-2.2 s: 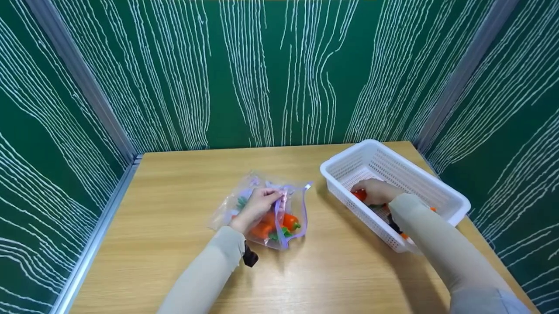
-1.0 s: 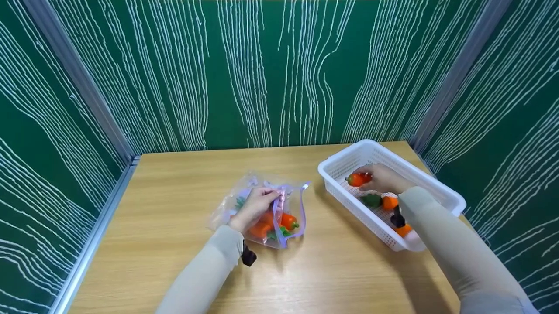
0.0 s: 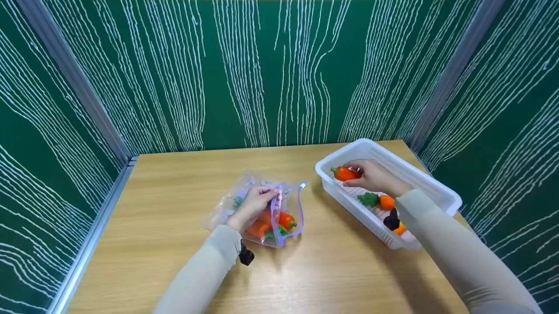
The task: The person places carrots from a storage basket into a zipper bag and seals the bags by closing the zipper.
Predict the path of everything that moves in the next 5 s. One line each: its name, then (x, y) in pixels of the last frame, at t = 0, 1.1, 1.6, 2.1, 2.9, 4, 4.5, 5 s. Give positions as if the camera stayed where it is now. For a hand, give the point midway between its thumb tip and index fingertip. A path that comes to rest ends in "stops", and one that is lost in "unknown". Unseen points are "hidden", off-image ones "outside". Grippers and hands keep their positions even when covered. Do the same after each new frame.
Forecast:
red toy chili pepper: (348, 174) (333, 185) (325, 191) (319, 204) (306, 217) (295, 220) (292, 220) (290, 220)
right hand: (352, 174) (339, 186) (332, 194) (326, 203) (318, 218) (310, 222) (301, 222) (299, 223)

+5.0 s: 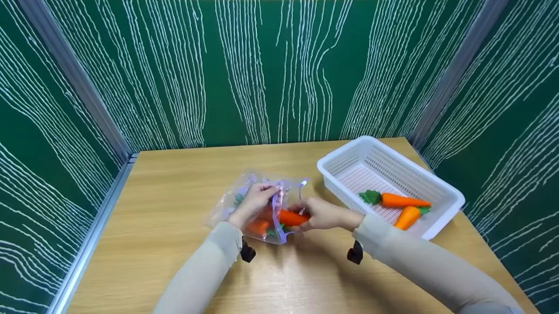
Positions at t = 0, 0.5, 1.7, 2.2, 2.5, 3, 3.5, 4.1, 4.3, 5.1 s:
red toy chili pepper: (292, 218) (293, 219) (292, 214) (287, 215) (283, 215) (276, 212) (271, 212) stops
right hand: (301, 221) (309, 222) (315, 220) (307, 220) (303, 222) (301, 223) (303, 219) (315, 210) (319, 207) (337, 195)

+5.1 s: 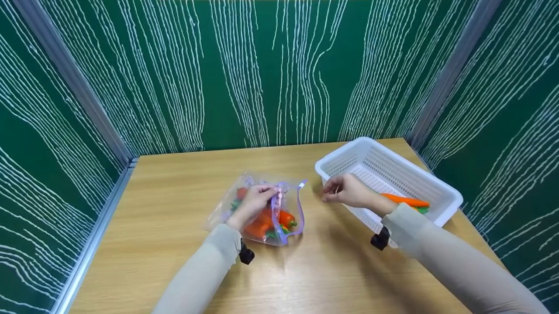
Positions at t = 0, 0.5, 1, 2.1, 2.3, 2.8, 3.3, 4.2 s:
long toy carrot with broad leaves: (399, 201) (399, 201) (399, 201) (399, 201) (399, 201) (398, 201) (397, 201) (389, 196)
right hand: (334, 196) (350, 187) (362, 185) (382, 189) (384, 193) (391, 195) (393, 199) (386, 192)

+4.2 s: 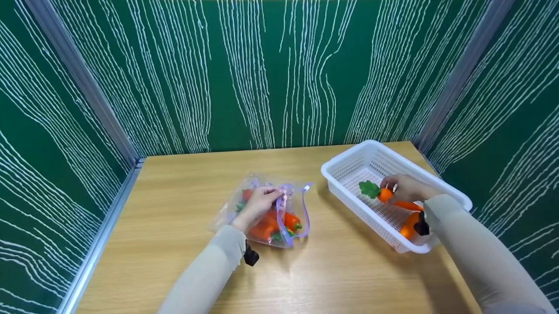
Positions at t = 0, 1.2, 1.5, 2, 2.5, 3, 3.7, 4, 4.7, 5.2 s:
long toy carrot with broad leaves: (397, 201) (381, 188) (378, 188) (370, 188) (360, 191) (352, 197) (344, 207) (340, 212) (330, 218) (323, 218)
right hand: (393, 196) (379, 182) (375, 182) (367, 183) (357, 188) (348, 194) (339, 204) (336, 210) (326, 215) (319, 215)

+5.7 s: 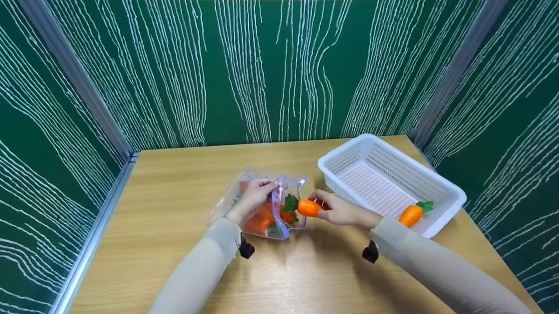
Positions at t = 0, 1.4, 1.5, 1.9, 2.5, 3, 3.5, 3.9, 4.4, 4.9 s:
long toy carrot with broad leaves: (314, 209) (300, 209) (300, 209) (296, 213) (288, 213) (280, 212) (281, 214) (283, 214) (281, 212) (273, 210)
right hand: (321, 207) (315, 209) (314, 210) (310, 213) (302, 215) (293, 213) (299, 217) (305, 217) (307, 215) (299, 215)

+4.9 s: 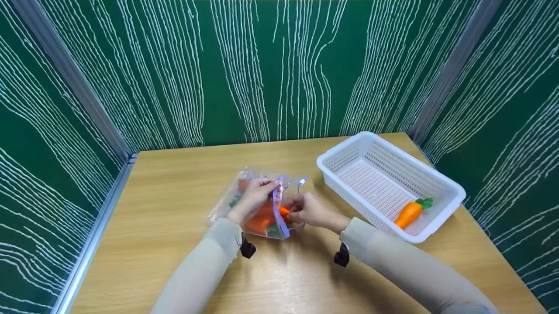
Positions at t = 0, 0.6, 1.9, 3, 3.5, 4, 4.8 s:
right hand: (298, 214) (301, 212) (338, 192) (375, 186) (391, 200) (401, 214) (411, 221)

